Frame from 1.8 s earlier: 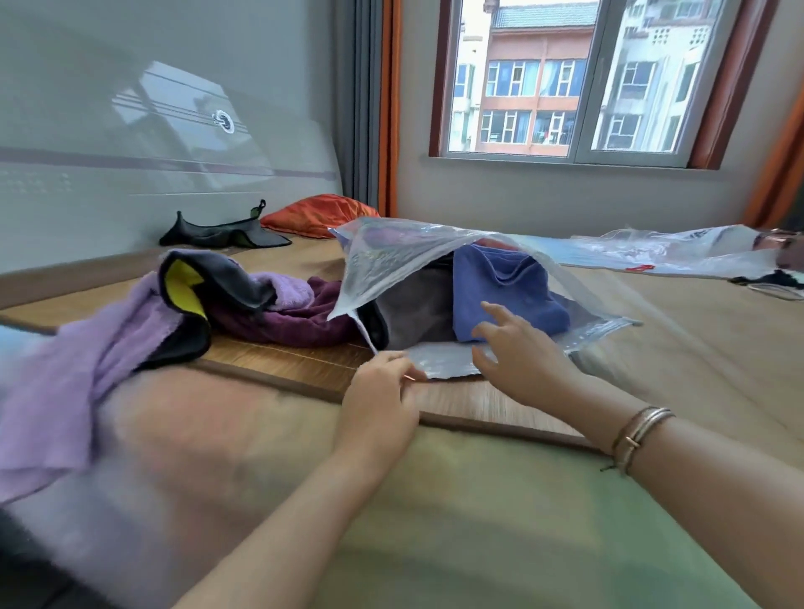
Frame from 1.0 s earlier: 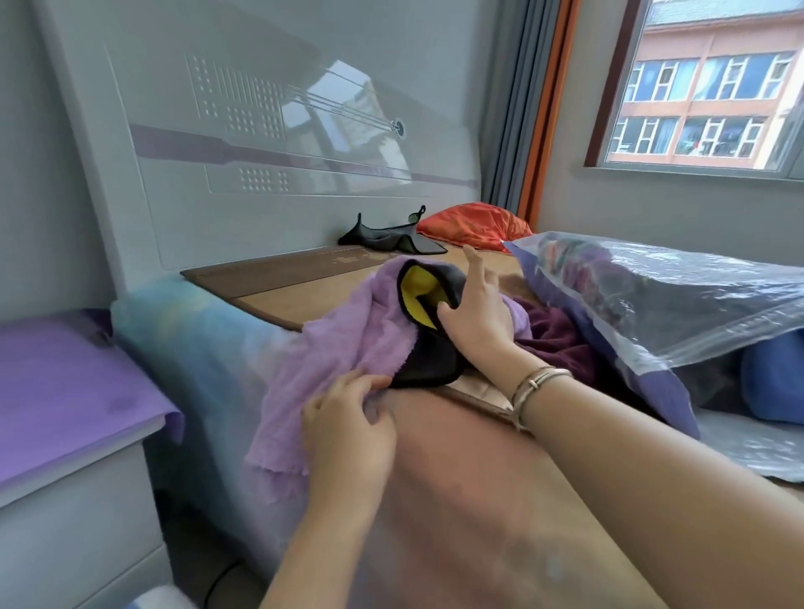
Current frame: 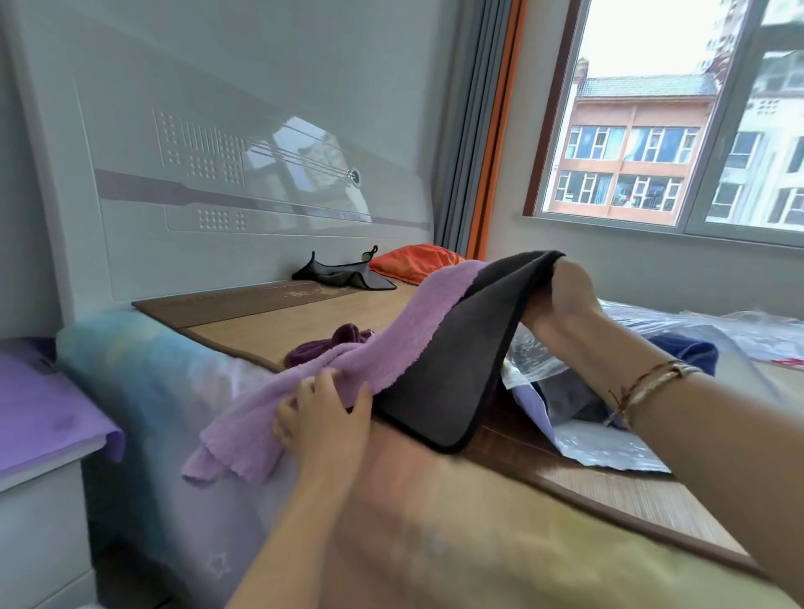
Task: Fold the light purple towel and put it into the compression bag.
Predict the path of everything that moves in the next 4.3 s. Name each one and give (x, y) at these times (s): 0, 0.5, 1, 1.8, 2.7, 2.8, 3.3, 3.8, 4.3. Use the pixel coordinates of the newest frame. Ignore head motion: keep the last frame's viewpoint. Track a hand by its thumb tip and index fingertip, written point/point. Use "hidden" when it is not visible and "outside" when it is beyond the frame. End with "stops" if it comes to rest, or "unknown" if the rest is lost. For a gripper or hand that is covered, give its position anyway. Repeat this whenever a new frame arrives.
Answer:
light purple towel: (352, 364) (348, 382) (291, 377) (448, 496) (615, 570) (627, 583) outside hidden outside
yellow and gray towel: (462, 354) (424, 409) (377, 378) (590, 511) stops
left hand: (361, 385)/(338, 373) (339, 359)/(345, 377) (230, 345)/(241, 352) (474, 395)/(477, 403) (481, 402)/(495, 410) (502, 353)/(483, 367) (571, 364)/(533, 379) (627, 313)/(612, 231) (670, 247)/(707, 207)
right hand: (538, 268)/(512, 261) (435, 370)/(439, 365) (415, 352)/(421, 330) (445, 356)/(437, 372) (747, 365)/(709, 363) (791, 373)/(741, 373) outside outside outside

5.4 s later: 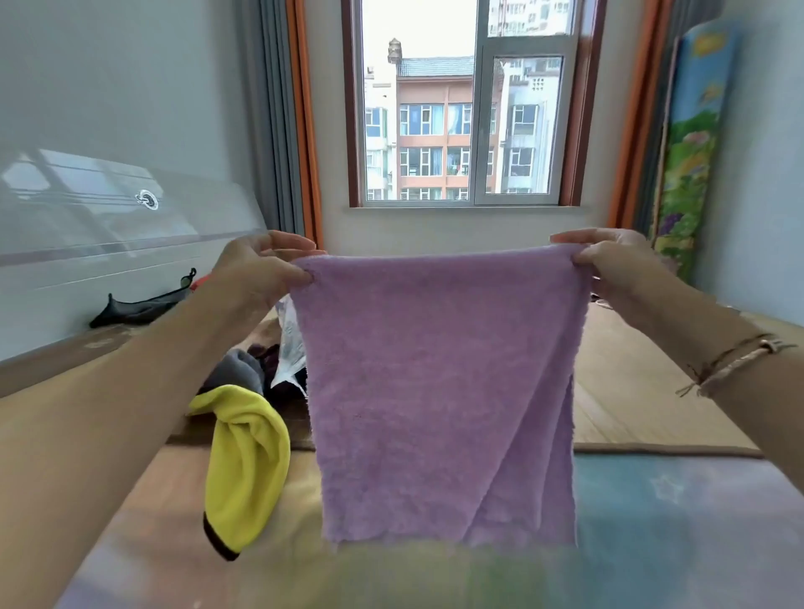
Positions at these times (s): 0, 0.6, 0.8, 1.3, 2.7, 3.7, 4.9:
light purple towel: (442, 396) (418, 445) (399, 459) (408, 460) (579, 367) (573, 391) (568, 263)
left hand: (311, 287)/(312, 253) (384, 299)/(397, 299) (387, 302)/(398, 305) (394, 303)/(398, 306) (502, 311)/(511, 312) (535, 380)/(524, 380) (533, 215)/(527, 221)
right hand: (579, 267)/(549, 243) (585, 319)/(574, 313) (451, 361)/(465, 354) (492, 421)/(490, 418) (658, 318)/(640, 313) (591, 375)/(576, 359) (590, 240)/(601, 231)

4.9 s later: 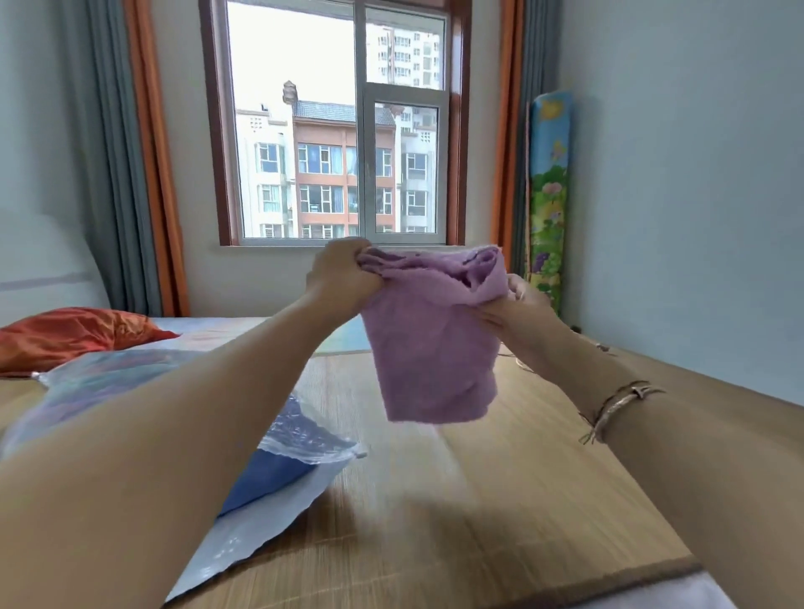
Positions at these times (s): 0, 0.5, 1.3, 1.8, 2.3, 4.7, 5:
light purple towel: (433, 337) (440, 530) (417, 528) outside hidden outside outside
clear plastic compression bag: (270, 446) (270, 446) (270, 446) (270, 446) (270, 446) outside outside
left hand: (381, 272)/(375, 281) (404, 549)/(397, 548) (412, 516)/(409, 497) (389, 565)/(352, 549) outside/(72, 595) outside outside
right hand: (457, 306)/(472, 290) (508, 545)/(491, 536) (421, 506)/(422, 471) (396, 560)/(399, 507) outside/(193, 505) (5, 566)/(63, 538) outside

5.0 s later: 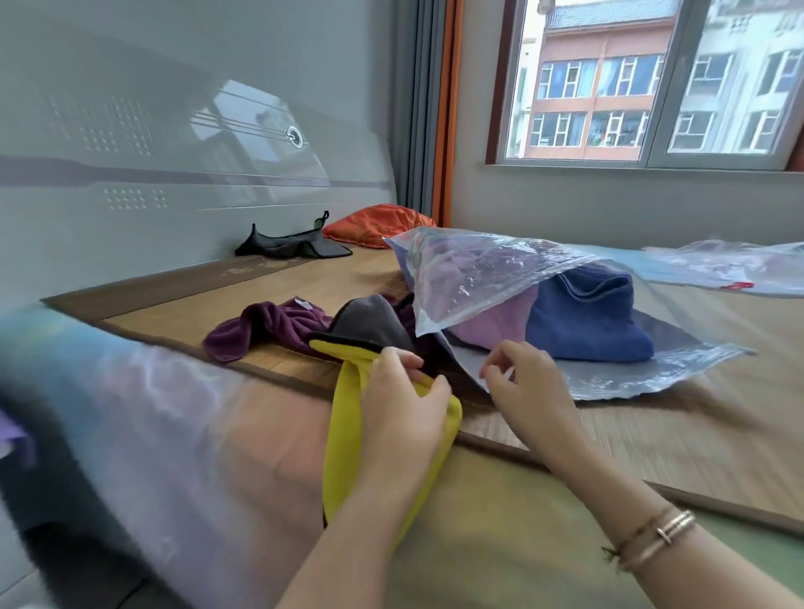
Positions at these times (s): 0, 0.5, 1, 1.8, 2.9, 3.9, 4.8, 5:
yellow and gray towel: (356, 383) (393, 412) (537, 446) (520, 467) (483, 502) outside outside outside
left hand: (437, 372)/(420, 361) (373, 424)/(346, 388) (433, 370)/(429, 372) (398, 337)/(396, 352) (443, 341)/(466, 335) (675, 107)/(674, 89) outside outside
right hand: (492, 366)/(485, 375) (434, 396)/(443, 396) (570, 332)/(595, 349) (611, 372)/(590, 367) (483, 333)/(472, 348) outside outside outside

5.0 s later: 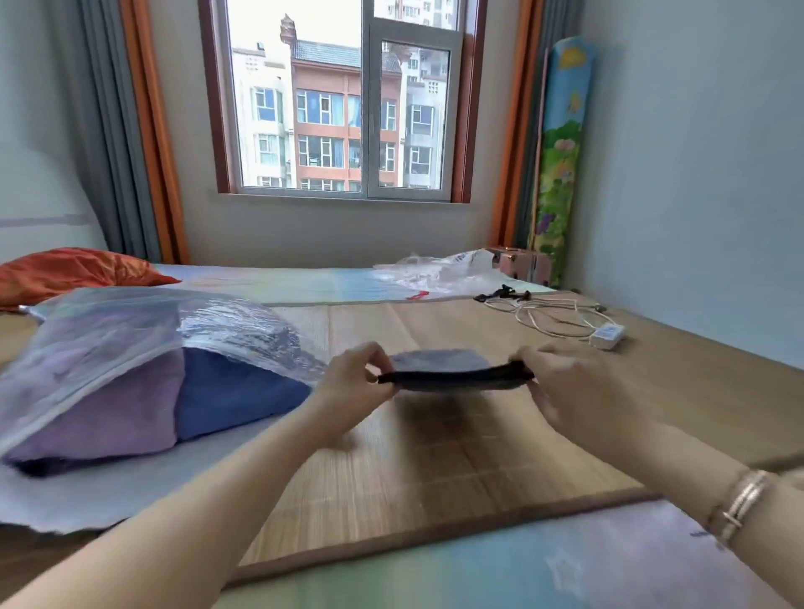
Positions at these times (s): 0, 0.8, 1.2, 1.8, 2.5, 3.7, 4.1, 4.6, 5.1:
yellow and gray towel: (446, 370) (439, 483) (437, 467) (390, 477) (235, 395) (247, 377) stops
left hand: (395, 386)/(391, 377) (362, 449)/(359, 446) (376, 417)/(361, 405) (319, 445)/(321, 443) (173, 366)/(169, 362) (171, 469)/(157, 446) (34, 549)/(69, 524) outside outside
right hand: (539, 392)/(517, 369) (500, 455)/(485, 445) (479, 426)/(498, 428) (424, 434)/(427, 415) (281, 353)/(287, 353) (167, 404)/(196, 354) (157, 465)/(146, 416) outside outside

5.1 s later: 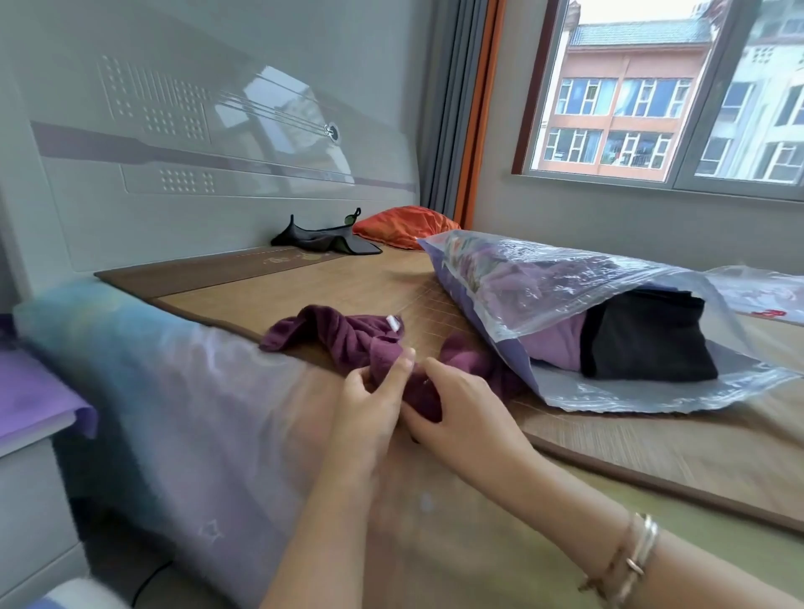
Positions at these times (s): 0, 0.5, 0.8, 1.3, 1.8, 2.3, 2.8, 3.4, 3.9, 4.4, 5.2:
dark purple patterned towel: (377, 355) (558, 426) (671, 473) (779, 545) (773, 548) (794, 456) outside outside outside outside outside
left hand: (424, 348)/(401, 367) (608, 359)/(659, 379) (763, 394)/(792, 399) outside (753, 412)/(776, 362) (674, 191)/(655, 164) (717, 251)/(789, 209) (691, 315)/(759, 258) outside/(791, 304) outside outside
right hand: (392, 400)/(411, 391) (651, 366)/(635, 424) outside/(792, 419) outside outside outside outside outside outside outside outside

